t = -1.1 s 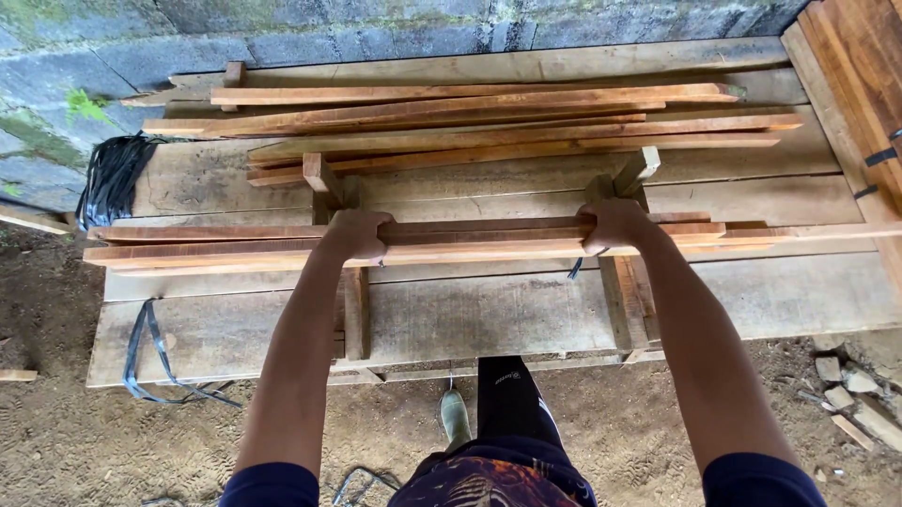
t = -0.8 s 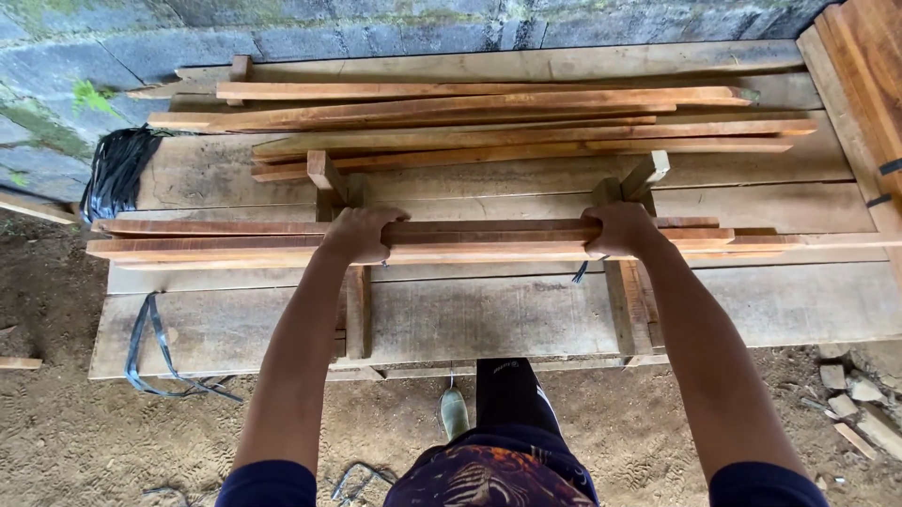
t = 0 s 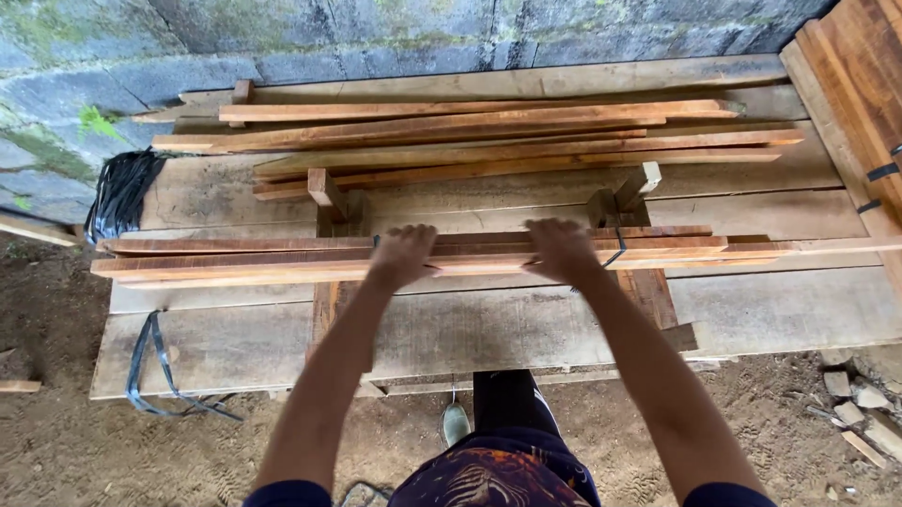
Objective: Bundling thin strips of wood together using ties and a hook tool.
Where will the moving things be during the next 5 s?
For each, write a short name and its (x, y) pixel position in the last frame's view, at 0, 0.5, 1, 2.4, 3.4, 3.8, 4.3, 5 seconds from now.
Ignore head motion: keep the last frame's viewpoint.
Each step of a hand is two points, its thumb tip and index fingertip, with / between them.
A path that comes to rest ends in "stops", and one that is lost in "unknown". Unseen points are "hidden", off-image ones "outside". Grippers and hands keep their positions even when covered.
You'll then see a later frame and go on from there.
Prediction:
tied bundle of thin wood strips: (482, 255) (477, 255) (481, 252) (456, 239) (462, 236) (461, 236) (458, 236) (461, 242)
left hand: (432, 274)/(430, 233) (414, 275)/(405, 243) (415, 272)/(405, 239) (583, 254)/(574, 217) (603, 252)/(599, 213) (600, 250)/(604, 211) (597, 246)/(601, 209) (488, 257)/(490, 219)
right hand: (531, 269)/(527, 222) (543, 270)/(560, 238) (541, 268)/(560, 237) (655, 252)/(649, 218) (691, 247)/(699, 231) (690, 246)/(700, 229) (694, 246)/(701, 224) (626, 266)/(644, 224)

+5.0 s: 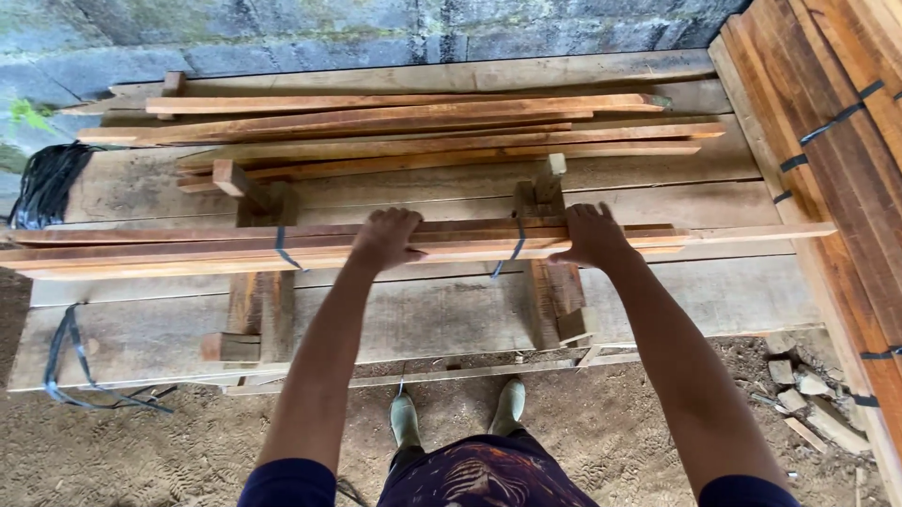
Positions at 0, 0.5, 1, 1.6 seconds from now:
left hand: (416, 257)/(416, 220) (349, 255)/(342, 221) (340, 253)/(334, 222) (338, 250)/(321, 218)
right hand: (552, 263)/(570, 221) (434, 247)/(453, 218) (425, 243)/(445, 216) (408, 242)/(443, 219)

